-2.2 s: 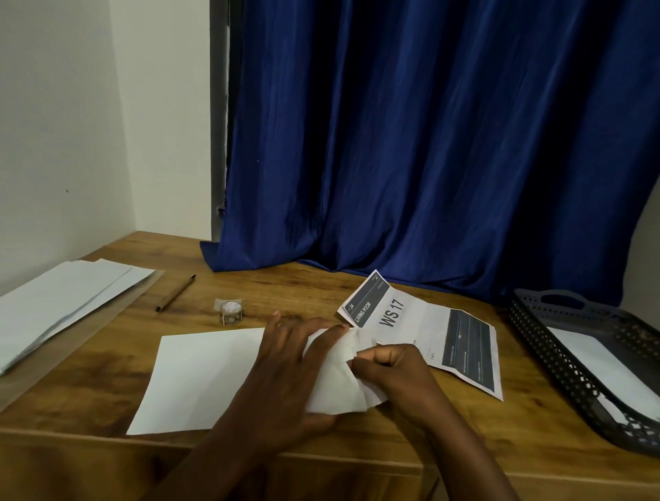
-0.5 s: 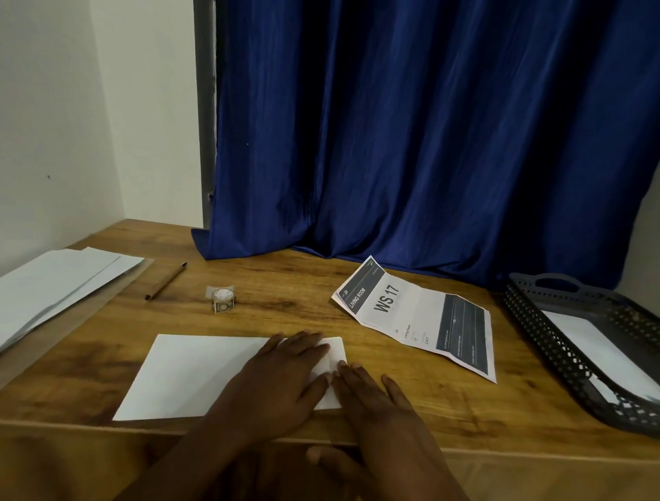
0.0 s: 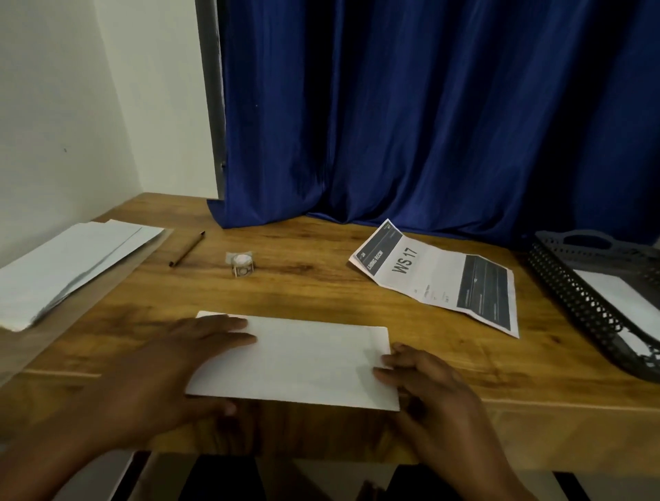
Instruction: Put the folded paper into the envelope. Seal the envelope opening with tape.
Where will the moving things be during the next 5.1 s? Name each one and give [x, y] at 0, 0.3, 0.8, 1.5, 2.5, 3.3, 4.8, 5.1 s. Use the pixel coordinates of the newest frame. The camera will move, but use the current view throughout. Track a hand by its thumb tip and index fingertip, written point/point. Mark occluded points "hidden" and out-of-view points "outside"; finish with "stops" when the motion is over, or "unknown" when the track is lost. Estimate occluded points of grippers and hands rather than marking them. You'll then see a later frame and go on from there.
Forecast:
white envelope: [294, 359] [292, 346] [326, 330] stops
small roll of patterned tape: [242, 264] [242, 264] [242, 264] [242, 264] [338, 294] [343, 294] [347, 295] [344, 291]
left hand: [232, 422]/[253, 331] [209, 344]/[221, 327] [269, 317]/[244, 263] [252, 284]/[218, 235] [343, 308]/[351, 276] [345, 312]/[338, 268] [345, 312]/[332, 256] [337, 311]/[338, 274]
right hand: [384, 410]/[374, 371] [409, 369]/[398, 356] [405, 312]/[417, 290] [402, 317]/[409, 311] [409, 305]/[418, 293] [352, 303]/[356, 284] [350, 318]/[363, 305] [360, 302]/[376, 285]

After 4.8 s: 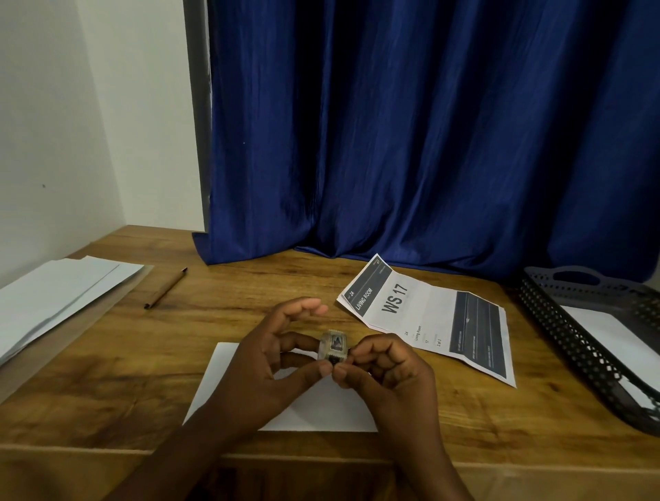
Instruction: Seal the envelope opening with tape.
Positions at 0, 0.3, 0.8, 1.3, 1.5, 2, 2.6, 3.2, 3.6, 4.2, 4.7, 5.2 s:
small roll of patterned tape: [333, 347] [330, 340] [328, 349] [323, 351] [321, 348] [304, 335] [212, 285] [199, 292] [196, 294] [195, 299] stops
stamp-like piece of tape: hidden hidden hidden hidden [342, 354] [352, 351] [349, 358] [346, 360] [359, 350] [391, 346] [371, 367] [366, 366]
left hand: [330, 365]/[317, 301] [323, 361]/[324, 321] [324, 359]/[335, 323] [315, 355]/[328, 327] [314, 350]/[326, 325] [301, 334]/[311, 313] [216, 273]/[210, 252] [216, 296]/[209, 291] [217, 292]/[196, 276] [375, 394]/[369, 346] [371, 404]/[368, 362] [366, 405]/[379, 364]
right hand: [336, 371]/[350, 357] [347, 353]/[364, 335] [348, 352]/[345, 348] [346, 354]/[340, 350] [353, 349]/[349, 345] [363, 344]/[354, 344] [359, 348]/[351, 351] [355, 349]/[348, 352] [372, 341]/[362, 343] [396, 333]/[392, 339] [365, 362]/[368, 360] [362, 368]/[364, 351]

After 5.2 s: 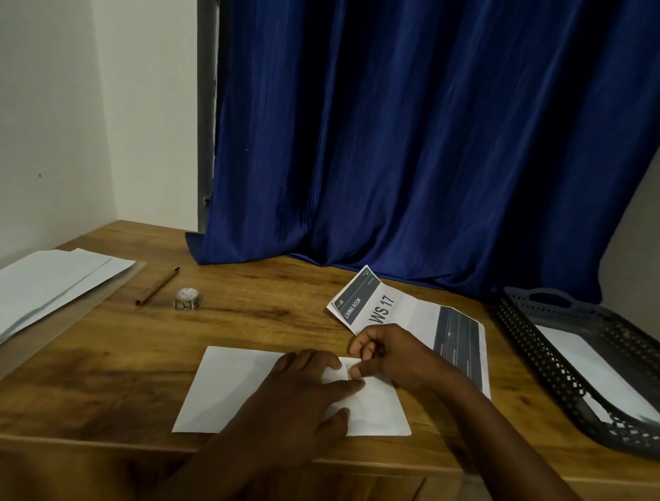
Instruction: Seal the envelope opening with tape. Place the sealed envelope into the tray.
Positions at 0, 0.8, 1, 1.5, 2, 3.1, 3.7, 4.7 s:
white envelope: [292, 391] [292, 391] [292, 391] [292, 391] [294, 396] [488, 264] [611, 362] [609, 377]
left hand: [351, 410]/[366, 371] [351, 410]/[364, 373] [351, 410]/[364, 374] [358, 404]/[336, 345] [359, 411]/[331, 327] [369, 409]/[351, 331] [373, 407]/[359, 346] [373, 407]/[362, 354]
right hand: [348, 375]/[351, 358] [341, 364]/[352, 357] [346, 360]/[351, 358] [366, 332]/[357, 336] [315, 352]/[322, 351] [517, 306]/[507, 289] [628, 399]/[655, 384] [369, 353]/[380, 329]

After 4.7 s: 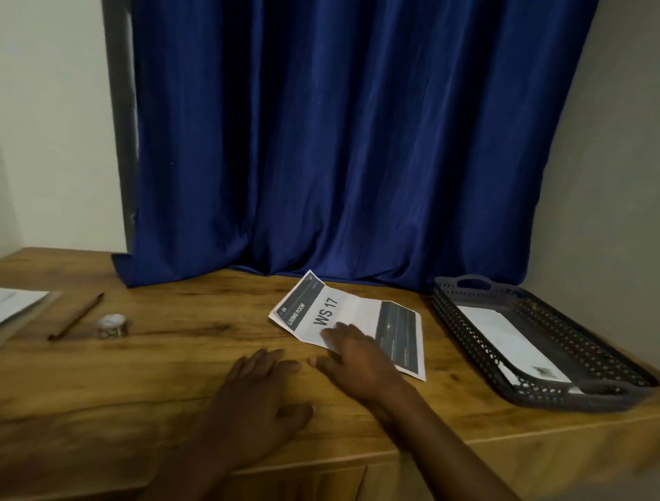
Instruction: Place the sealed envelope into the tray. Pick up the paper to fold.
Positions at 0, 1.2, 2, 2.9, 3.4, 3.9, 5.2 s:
printed WS 17 paper sheet: [353, 321] [354, 320] [232, 418] [229, 441] [214, 435] [258, 375] [246, 429]
left hand: [313, 408]/[303, 358] [312, 391]/[291, 332] [201, 395]/[199, 350] [217, 420]/[213, 374] [179, 401]/[166, 413] [155, 326]/[185, 345] [206, 492]/[223, 406]
right hand: [311, 356]/[322, 331] [331, 331]/[329, 326] [210, 437]/[213, 391] [234, 402]/[246, 356] outside/[203, 471] [304, 359]/[317, 339] [271, 486]/[266, 414]

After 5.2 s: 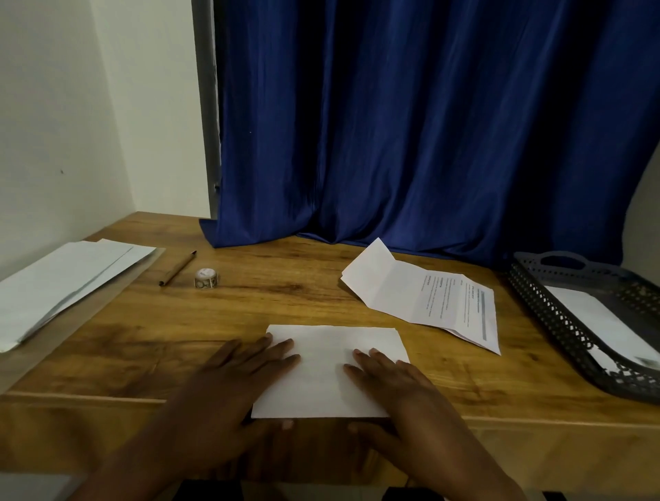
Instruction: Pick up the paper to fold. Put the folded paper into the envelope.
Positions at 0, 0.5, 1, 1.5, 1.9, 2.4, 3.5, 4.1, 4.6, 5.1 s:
printed WS 17 paper sheet: [330, 371] [339, 362] [338, 360] [335, 359] [337, 361] [348, 360] [340, 388] [343, 325] [341, 343] [339, 350]
left hand: [291, 421]/[302, 353] [281, 381]/[294, 371] [297, 353]/[278, 294] [320, 370]/[326, 327] [321, 374]/[322, 326] [362, 380]/[353, 324] [278, 367]/[272, 316] [290, 375]/[283, 331] [240, 328]/[244, 297] [86, 292]/[54, 283]
right hand: [345, 428]/[342, 364] [403, 396]/[397, 365] [383, 355]/[403, 312] [336, 357]/[339, 316] [338, 397]/[358, 333] [370, 384]/[378, 332] [335, 429]/[341, 368] [335, 299]/[335, 299] [338, 314]/[340, 318] [332, 320]/[337, 327]

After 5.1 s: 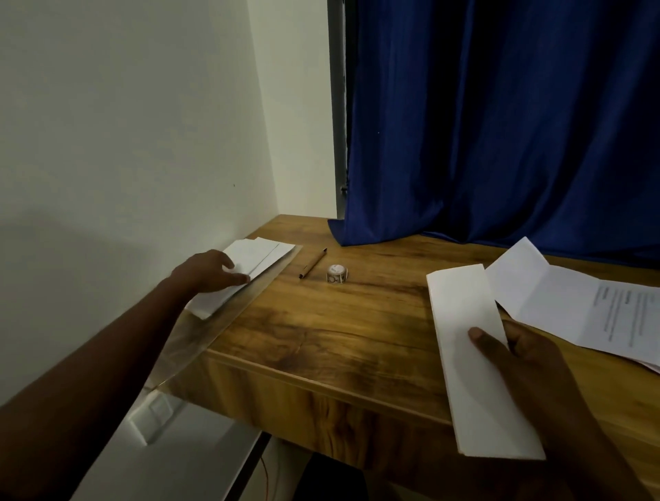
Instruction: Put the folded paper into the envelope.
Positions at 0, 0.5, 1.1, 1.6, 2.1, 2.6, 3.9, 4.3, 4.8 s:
printed WS 17 paper sheet: [481, 362] [483, 363] [480, 382] [516, 424] [508, 426] [507, 417] [563, 393] [605, 409] [599, 422]
white envelope: [227, 271] [221, 249] [347, 191] [429, 326] [428, 311] [411, 313] [375, 300] [376, 307] [380, 309]
left hand: [250, 278]/[231, 270] [220, 260]/[208, 273] [328, 247]/[340, 237] [433, 411]/[448, 424] [472, 411]/[490, 284] [469, 412]/[473, 294] [463, 382]/[460, 283] [421, 378]/[466, 285] [455, 391]/[467, 290]
right hand: [472, 326]/[478, 336] [476, 330]/[480, 333] [468, 337]/[450, 333] [488, 329]/[473, 349] [481, 334]/[496, 375] [472, 341]/[462, 351] [533, 339]/[521, 316] [576, 369]/[557, 352] [533, 384]/[530, 371]

